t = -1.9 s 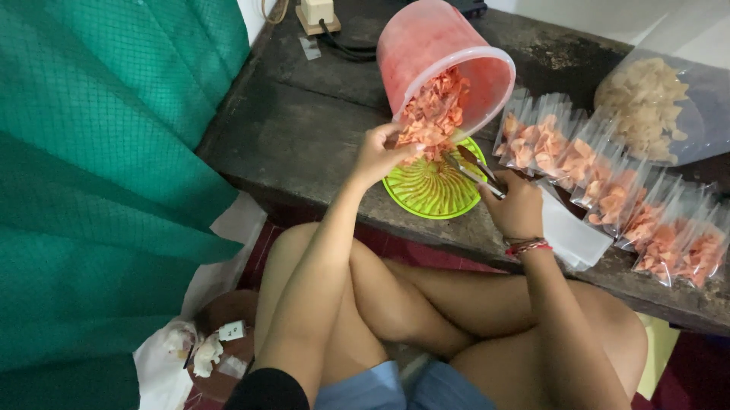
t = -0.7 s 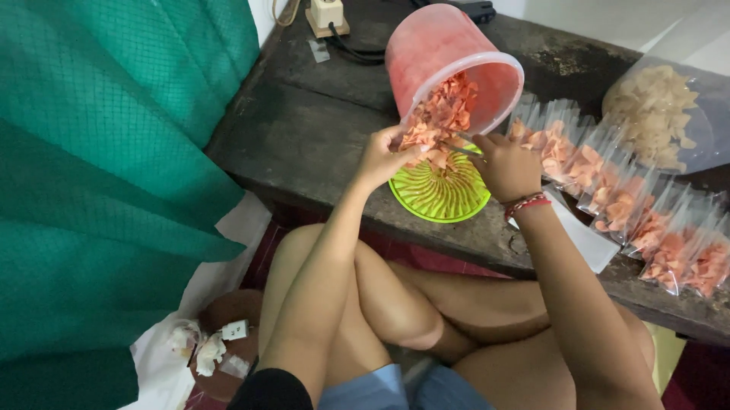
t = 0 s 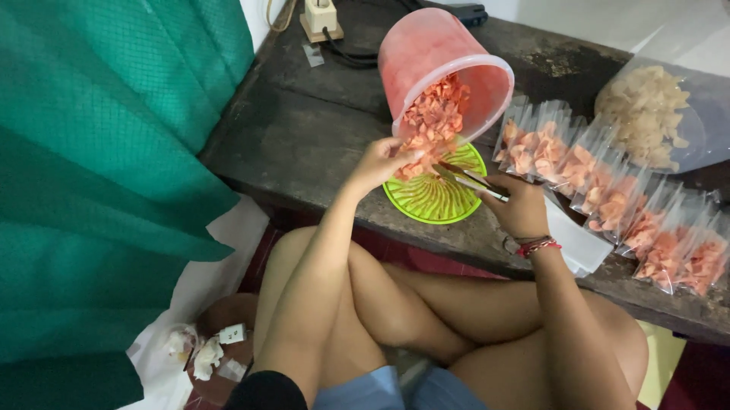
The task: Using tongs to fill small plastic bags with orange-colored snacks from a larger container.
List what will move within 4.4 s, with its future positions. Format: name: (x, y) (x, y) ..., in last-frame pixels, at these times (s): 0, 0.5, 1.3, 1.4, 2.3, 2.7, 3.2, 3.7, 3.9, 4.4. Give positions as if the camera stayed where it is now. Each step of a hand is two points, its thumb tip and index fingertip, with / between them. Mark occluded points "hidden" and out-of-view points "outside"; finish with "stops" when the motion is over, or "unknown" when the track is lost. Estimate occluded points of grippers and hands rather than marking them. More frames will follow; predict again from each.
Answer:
metal tongs with teal tips: (471, 181) (485, 182) (491, 178) (491, 178) (476, 190) (515, 152) (510, 155) (505, 160) (513, 161) (522, 153)
small clear plastic snack bag: (422, 151) (427, 151) (422, 148) (422, 149) (421, 147) (431, 160) (435, 159) (434, 160) (435, 158) (431, 145)
left hand: (424, 160)/(420, 152) (419, 177)/(418, 160) (418, 173)/(415, 157) (418, 173)/(414, 159) (418, 173)/(413, 161) (432, 186)/(426, 164) (433, 179)/(430, 165) (431, 181)/(427, 163) (426, 179)/(426, 161) (432, 170)/(424, 153)
right hand: (482, 195)/(487, 179) (494, 197)/(497, 181) (495, 192)/(504, 179) (496, 195)/(508, 182) (482, 204)/(490, 194) (530, 177)/(536, 166) (522, 179)/(533, 164) (511, 185)/(529, 161) (520, 188)/(544, 161) (534, 183)/(534, 169)

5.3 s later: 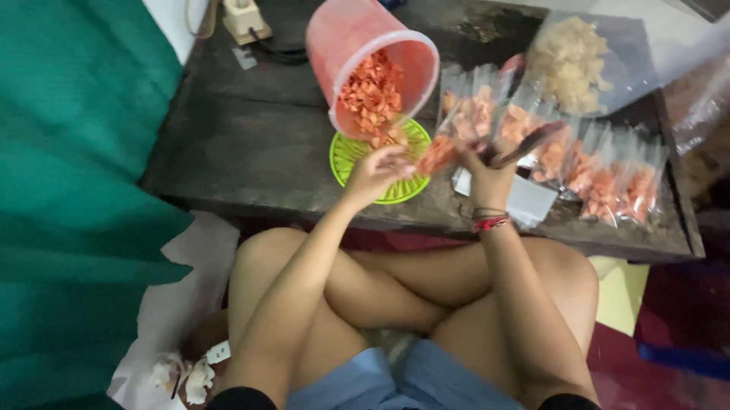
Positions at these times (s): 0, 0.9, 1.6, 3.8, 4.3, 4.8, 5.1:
metal tongs with teal tips: (519, 139) (640, 157) (455, 171) (423, 183) stops
small clear plastic snack bag: (440, 153) (589, 187) stops
small clear plastic snack bag: hidden hidden hidden (484, 163) (435, 165) (424, 154) (415, 141)
left hand: (412, 171)/(403, 148) (398, 161)/(396, 159) (376, 145)/(373, 139) (401, 251)/(416, 335) (426, 164)/(428, 162) (412, 163)/(416, 159) (433, 179)/(440, 153)
right hand: (457, 147)/(475, 154) (615, 181)/(623, 181) (448, 184)/(480, 164) (484, 165)/(481, 162) (439, 170)/(445, 163) (443, 166)/(428, 159) (445, 166)/(430, 159)

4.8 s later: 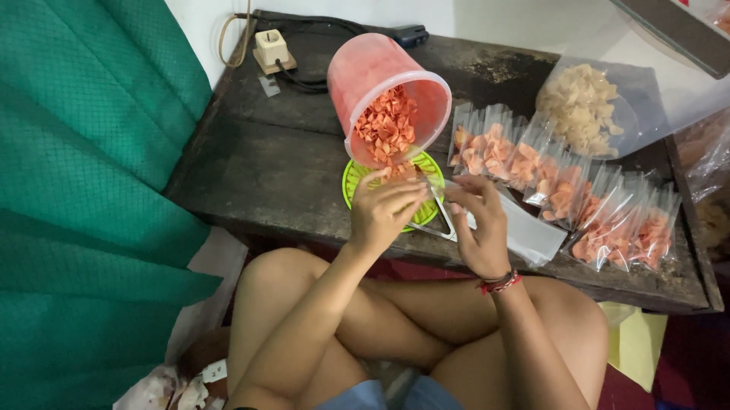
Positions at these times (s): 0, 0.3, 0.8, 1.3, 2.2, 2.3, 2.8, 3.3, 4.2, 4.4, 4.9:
metal tongs with teal tips: (437, 214) (437, 214) (437, 214) (437, 214) (437, 214) (437, 214) (437, 214) (414, 206) (412, 150) (428, 151) (417, 167)
small clear plastic snack bag: (436, 188) (427, 173) (433, 204) (435, 193) (435, 191) (432, 193) (410, 189) (374, 166) (371, 172) (372, 169) (377, 169)
left hand: (423, 195)/(427, 192) (443, 212)/(451, 187) (424, 204)/(435, 186) (423, 205)/(412, 157) (416, 216)/(415, 159) (414, 211)/(427, 165) (392, 212)/(400, 191) (358, 196)/(346, 181) (355, 208)/(345, 194) (356, 205)/(351, 192) (365, 209)/(358, 193)
right hand: (454, 201)/(440, 193) (456, 200)/(441, 192) (437, 214)/(438, 203) (458, 207)/(464, 192) (463, 208)/(467, 189) (452, 216)/(454, 193) (474, 197)/(467, 191) (423, 229)/(443, 198) (440, 162)/(443, 152) (476, 170)/(472, 167) (474, 187)/(472, 179)

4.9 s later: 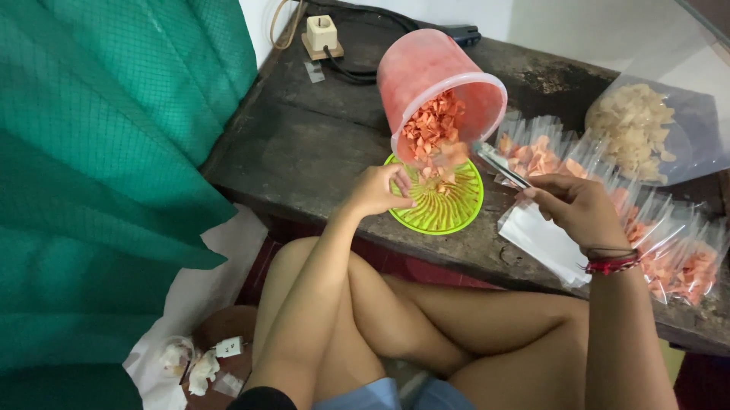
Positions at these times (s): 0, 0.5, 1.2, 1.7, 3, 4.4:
metal tongs with teal tips: (504, 170) (484, 196) (503, 183) (521, 169) (460, 151) (488, 128)
small clear plastic snack bag: (429, 166) (419, 167) (419, 170) (426, 176) (412, 163) (413, 160)
left hand: (411, 206)/(406, 189) (412, 200)/(400, 182) (399, 199)/(385, 182) (398, 204)/(389, 188) (400, 190)/(386, 170) (397, 189)/(394, 164)
right hand: (533, 196)/(530, 188) (498, 216)/(507, 196) (527, 202)/(533, 186) (555, 176)/(559, 173) (462, 164)/(485, 152) (492, 138)/(502, 120)

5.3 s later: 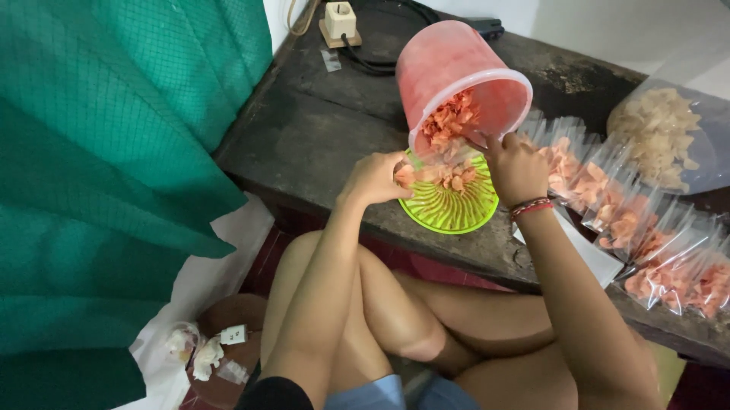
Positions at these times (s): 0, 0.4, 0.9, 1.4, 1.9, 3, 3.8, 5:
metal tongs with teal tips: (480, 143) (504, 154) (525, 163) (540, 138) (479, 198) (491, 199) (516, 177) (501, 204)
left hand: (414, 196)/(406, 172) (411, 196)/(405, 173) (409, 195)/(398, 178) (418, 192)/(413, 171) (438, 188)/(429, 160) (420, 195)/(410, 170) (432, 201)/(418, 180) (436, 193)/(426, 170)
right hand: (489, 147)/(492, 136) (508, 165)/(514, 151) (573, 177)/(561, 164) (575, 152)/(570, 140) (475, 213)/(500, 204) (495, 215)/(503, 203) (522, 197)/(536, 184) (518, 217)/(519, 241)

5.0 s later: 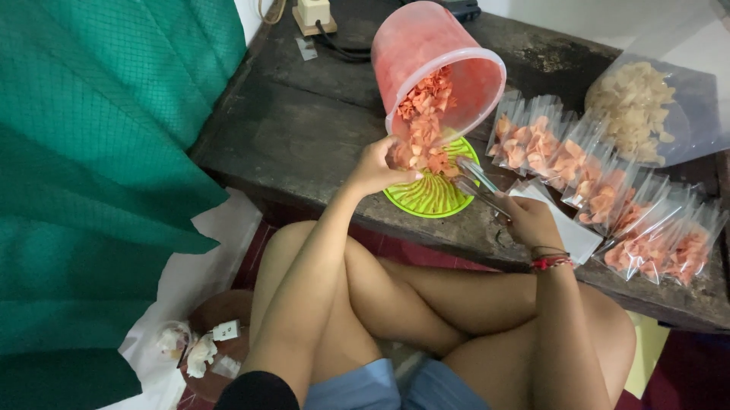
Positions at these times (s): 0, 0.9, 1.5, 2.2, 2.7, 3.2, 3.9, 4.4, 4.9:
metal tongs with teal tips: (484, 187) (477, 181) (515, 157) (495, 165) (497, 169) (499, 175) (488, 182) (479, 182) (510, 154)
small clear plastic snack bag: (415, 143) (418, 149) (418, 156) (417, 157) (413, 143) (422, 135) (422, 120) (417, 125) (421, 157)
left hand: (417, 179)/(406, 157) (419, 181)/(405, 161) (414, 188)/(399, 165) (403, 187)/(390, 168) (419, 180)/(407, 155) (433, 166)/(418, 145) (430, 149)/(421, 137) (421, 157)/(414, 147) (418, 179)/(410, 159)
right hand: (501, 199)/(502, 222) (480, 193)/(491, 185) (519, 176)/(536, 166) (500, 181)/(514, 169) (500, 182)/(513, 174) (501, 188)/(515, 181) (502, 197)/(507, 208) (495, 198)/(496, 194) (527, 180)/(535, 174)

